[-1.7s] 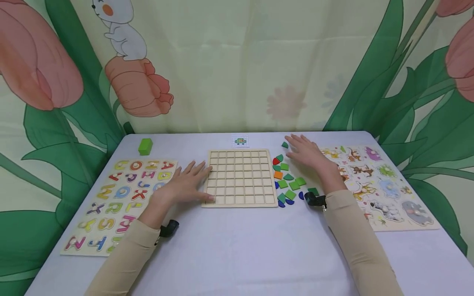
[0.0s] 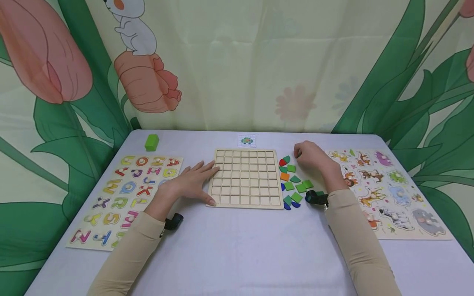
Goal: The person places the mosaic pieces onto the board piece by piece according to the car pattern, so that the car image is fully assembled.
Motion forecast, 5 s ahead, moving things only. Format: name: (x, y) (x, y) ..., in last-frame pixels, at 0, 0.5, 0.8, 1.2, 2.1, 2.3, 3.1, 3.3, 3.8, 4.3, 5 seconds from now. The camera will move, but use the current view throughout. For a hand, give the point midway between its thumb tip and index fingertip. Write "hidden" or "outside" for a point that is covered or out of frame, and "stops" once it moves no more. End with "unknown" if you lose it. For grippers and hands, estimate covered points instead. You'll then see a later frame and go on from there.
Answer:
dark green quarter-circle tile: (298, 154) (297, 158) (296, 160) (295, 159) (276, 152) (268, 153) (237, 166) stops
right hand: (301, 159) (301, 161) (298, 161) (298, 161) (280, 151) (270, 153) (239, 163) (238, 163) (237, 167) (241, 164) (269, 155)

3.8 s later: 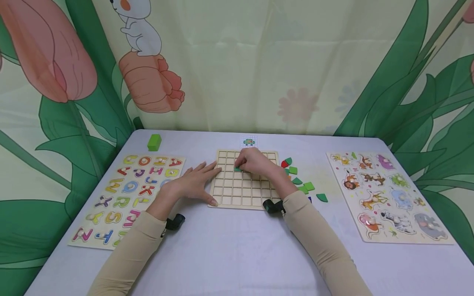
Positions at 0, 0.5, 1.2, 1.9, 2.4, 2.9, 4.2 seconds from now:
light green square tile: (293, 170) (293, 170) (293, 170) (293, 170) (293, 170) (292, 170) (264, 163)
right hand: (239, 168) (243, 165) (271, 157) (296, 166) (296, 171) (295, 171) (267, 162)

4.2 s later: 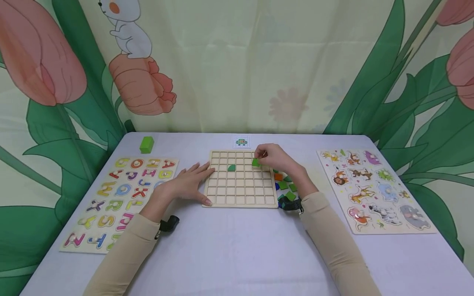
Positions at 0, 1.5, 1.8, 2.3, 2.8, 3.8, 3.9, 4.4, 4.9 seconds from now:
light green square tile: (256, 162) (240, 167) stops
dark green quarter-circle tile: (280, 159) (280, 159) (280, 159) (281, 159) (281, 159) (283, 160) (283, 160) (282, 158) (268, 158)
right hand: (260, 161) (242, 167) (246, 164) (264, 153) (283, 156) (287, 160) (287, 161) (285, 158) (271, 155)

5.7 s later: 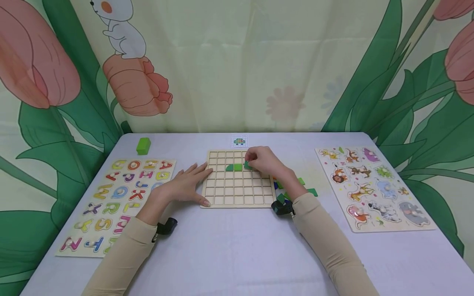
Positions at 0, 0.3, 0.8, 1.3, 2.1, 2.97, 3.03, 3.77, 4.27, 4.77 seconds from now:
dark green quarter-circle tile: (275, 169) (275, 169) (275, 169) (275, 169) (275, 169) (274, 167) (274, 167) (272, 164) (263, 162) (248, 164)
right hand: (249, 163) (248, 165) (249, 168) (252, 167) (274, 166) (275, 169) (275, 170) (277, 167) (265, 163) (250, 163)

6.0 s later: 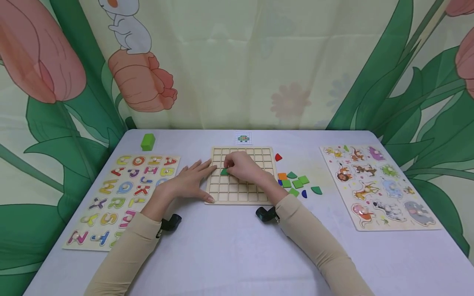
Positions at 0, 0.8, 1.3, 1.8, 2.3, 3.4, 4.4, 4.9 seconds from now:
light green square tile: (304, 180) (304, 180) (304, 180) (304, 180) (304, 180) (301, 177) (285, 162) (257, 162)
right hand: (228, 170) (233, 172) (253, 168) (278, 167) (300, 174) (303, 179) (287, 160) (259, 160)

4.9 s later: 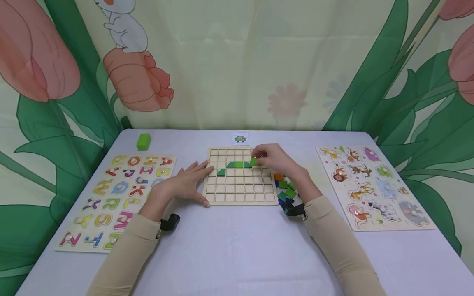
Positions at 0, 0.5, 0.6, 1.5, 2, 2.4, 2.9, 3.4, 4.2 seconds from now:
light green square tile: (254, 162) (233, 169) (232, 170) stops
right hand: (256, 160) (236, 167) (234, 168) (232, 170) (234, 174) (241, 175) (256, 173) (273, 176) (279, 176)

